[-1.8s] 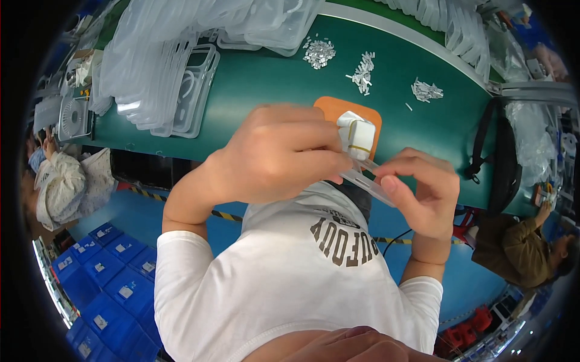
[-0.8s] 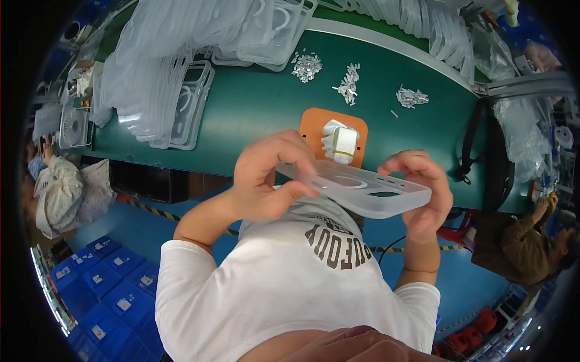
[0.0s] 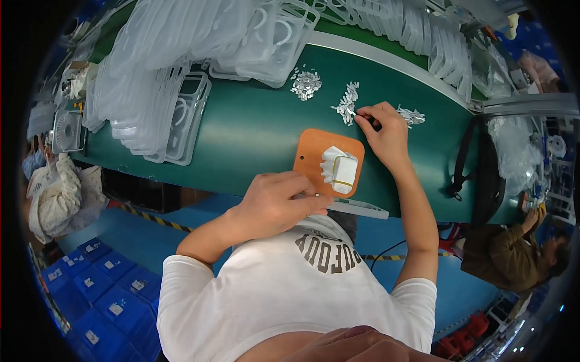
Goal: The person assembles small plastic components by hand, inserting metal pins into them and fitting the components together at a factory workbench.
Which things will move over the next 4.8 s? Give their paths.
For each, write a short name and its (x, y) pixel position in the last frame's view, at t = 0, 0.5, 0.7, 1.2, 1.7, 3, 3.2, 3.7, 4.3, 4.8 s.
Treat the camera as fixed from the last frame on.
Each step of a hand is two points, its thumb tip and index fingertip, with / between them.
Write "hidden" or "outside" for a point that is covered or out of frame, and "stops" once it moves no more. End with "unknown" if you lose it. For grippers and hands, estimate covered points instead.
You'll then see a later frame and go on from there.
translucent phone case: (343, 206) (327, 221) (329, 222) (332, 221) (348, 193) (349, 199) (346, 202) (333, 219) (332, 227) (345, 199)
small silver button insert: (353, 114) (359, 168) (349, 191) (345, 191) hidden hidden hidden hidden hidden hidden
small silver button insert: hidden hidden hidden hidden hidden hidden hidden (365, 131) (345, 192) (349, 197)
left hand: (318, 211)/(325, 202) (321, 195)/(325, 185) (330, 195)/(342, 182) (331, 196)/(342, 183) (333, 205)/(343, 190) (333, 203)/(338, 199) (327, 220)/(328, 215) (325, 215)/(331, 204) (331, 196)/(342, 185) (339, 210)/(341, 192)
right hand: (360, 118)/(361, 111) (363, 169)/(371, 161) (352, 193)/(360, 186) (349, 200)/(356, 185) (361, 202)/(366, 192) (366, 201)/(368, 191) (376, 140)/(378, 129) (362, 141)/(368, 134) (345, 196)/(354, 186) (356, 209)/(360, 195)

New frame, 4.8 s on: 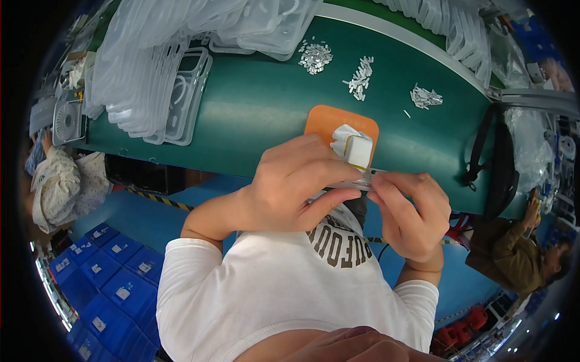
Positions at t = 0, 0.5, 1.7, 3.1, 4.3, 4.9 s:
translucent phone case: (357, 183) (362, 179) (365, 194) (354, 194) (349, 186) (347, 219)
small silver button insert: hidden hidden (326, 44) (357, 173) hidden hidden
left hand: (350, 195)/(354, 175) (350, 186)/(353, 171) (343, 199)/(350, 192) (340, 186)/(351, 172) (346, 181)/(349, 160) (346, 194)/(346, 180)
right hand: (369, 194)/(374, 180) (374, 186)/(375, 175) (331, 45)/(330, 40) (369, 199)/(384, 181) (367, 200)/(368, 183) (355, 194)/(353, 189)

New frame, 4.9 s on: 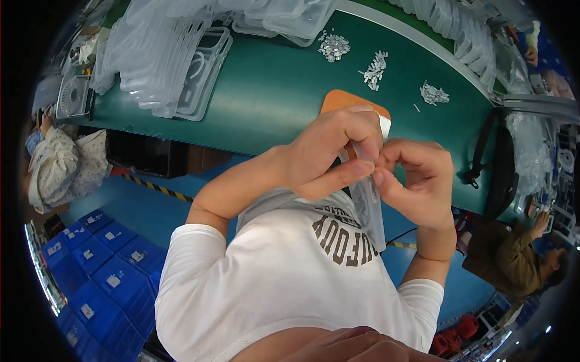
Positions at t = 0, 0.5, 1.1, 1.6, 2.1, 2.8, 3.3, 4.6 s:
translucent phone case: (365, 195) (367, 192) (365, 193) (365, 188) (396, 177) (360, 164) (309, 108) hidden
left hand: (367, 168)/(369, 152) (360, 164)/(357, 141) (357, 158)/(355, 133) (359, 152)/(357, 130) (352, 173)/(358, 115) (315, 174)/(366, 168) (267, 100)/(296, 74) unknown
right hand: (372, 172)/(370, 167) (377, 182)/(369, 168) (372, 195)/(370, 188) (377, 182)/(371, 188) (435, 209)/(413, 195) (415, 117)/(425, 109) (421, 117)/(424, 112) (380, 158)/(382, 126)

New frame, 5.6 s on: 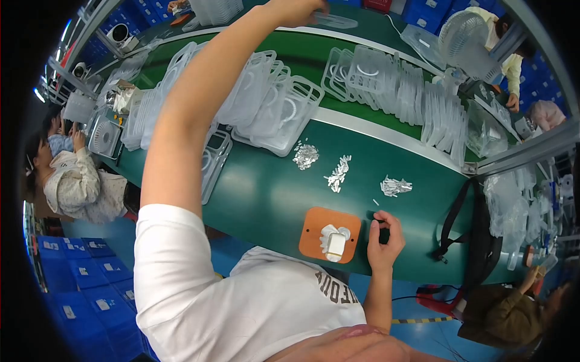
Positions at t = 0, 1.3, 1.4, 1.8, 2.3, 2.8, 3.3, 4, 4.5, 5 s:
translucent phone case: (328, 20) (321, 270) (320, 270) (318, 275) (319, 263) (328, 250) (330, 251) (324, 269) (319, 269) (330, 263)
left hand: (306, 23)/(312, 16) (329, 257)/(340, 236) (324, 255)/(336, 235) (319, 259)/(328, 245) (314, 265)/(324, 248) (312, 256)/(326, 245) (311, 253)/(324, 244) (305, 269)/(309, 265) (305, 270)/(305, 265) (300, 282)/(297, 250)
right hand: (376, 221)/(380, 212) (344, 251)/(349, 246) (340, 250)/(346, 245) (338, 254)/(344, 247) (332, 275)/(345, 257) (340, 260)/(344, 250) (340, 259)/(346, 256) (338, 279)/(336, 275) (322, 284)/(328, 280) (328, 287)/(340, 256)

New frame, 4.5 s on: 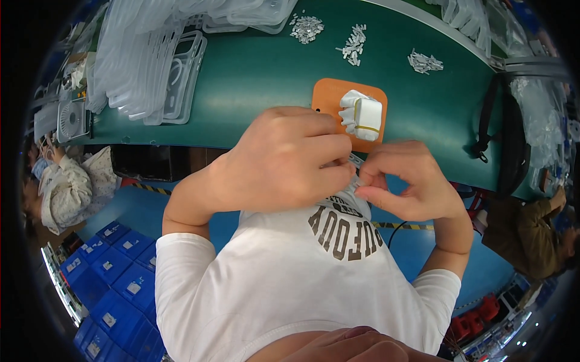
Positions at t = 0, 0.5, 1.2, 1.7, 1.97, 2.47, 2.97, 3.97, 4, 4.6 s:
translucent phone case: (355, 172) (371, 162) (357, 162) (354, 163) (351, 175) (358, 172) (372, 145) (380, 149) (379, 151) (371, 162)
small silver button insert: hidden hidden hidden (370, 64) (383, 140) (370, 144) hidden hidden hidden hidden
left hand: (336, 177)/(337, 169) (334, 196)/(323, 147) (329, 172)/(333, 158) (333, 169)/(338, 157) (338, 154)/(347, 138) (352, 152)/(367, 133) (361, 164)/(369, 139) (352, 165)/(364, 155) (351, 167)/(364, 159) (354, 179)/(363, 167)
right hand: (362, 193)/(369, 187) (370, 196)/(381, 151) (367, 74)/(369, 64) (372, 71)/(376, 69) (386, 130)/(394, 125) (371, 152)/(383, 138) (383, 164)/(391, 145) (400, 130)/(402, 116) (407, 110)/(408, 96) (370, 55)/(372, 53)

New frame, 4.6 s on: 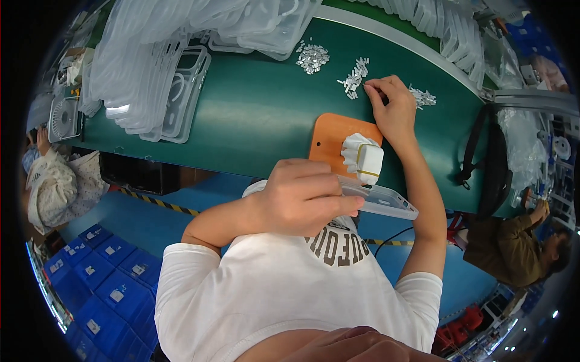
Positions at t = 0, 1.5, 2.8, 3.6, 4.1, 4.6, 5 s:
translucent phone case: (366, 196) (371, 183) (370, 204) (355, 193) (360, 202) (360, 198) (370, 186)
small silver button insert: (364, 84) (374, 186) hidden hidden hidden hidden hidden
left hand: (349, 210)/(360, 202) (358, 196)/(366, 183) (353, 208)/(336, 210) (346, 194)/(348, 184) (350, 188)/(363, 175) (351, 188)/(364, 174) (360, 197)/(367, 181)
right hand: (367, 87)/(369, 84) (379, 197)/(387, 184) (357, 71)/(356, 62) (368, 68)/(372, 65) (366, 188)/(379, 176) (372, 196)/(385, 177) (379, 201)/(383, 183)

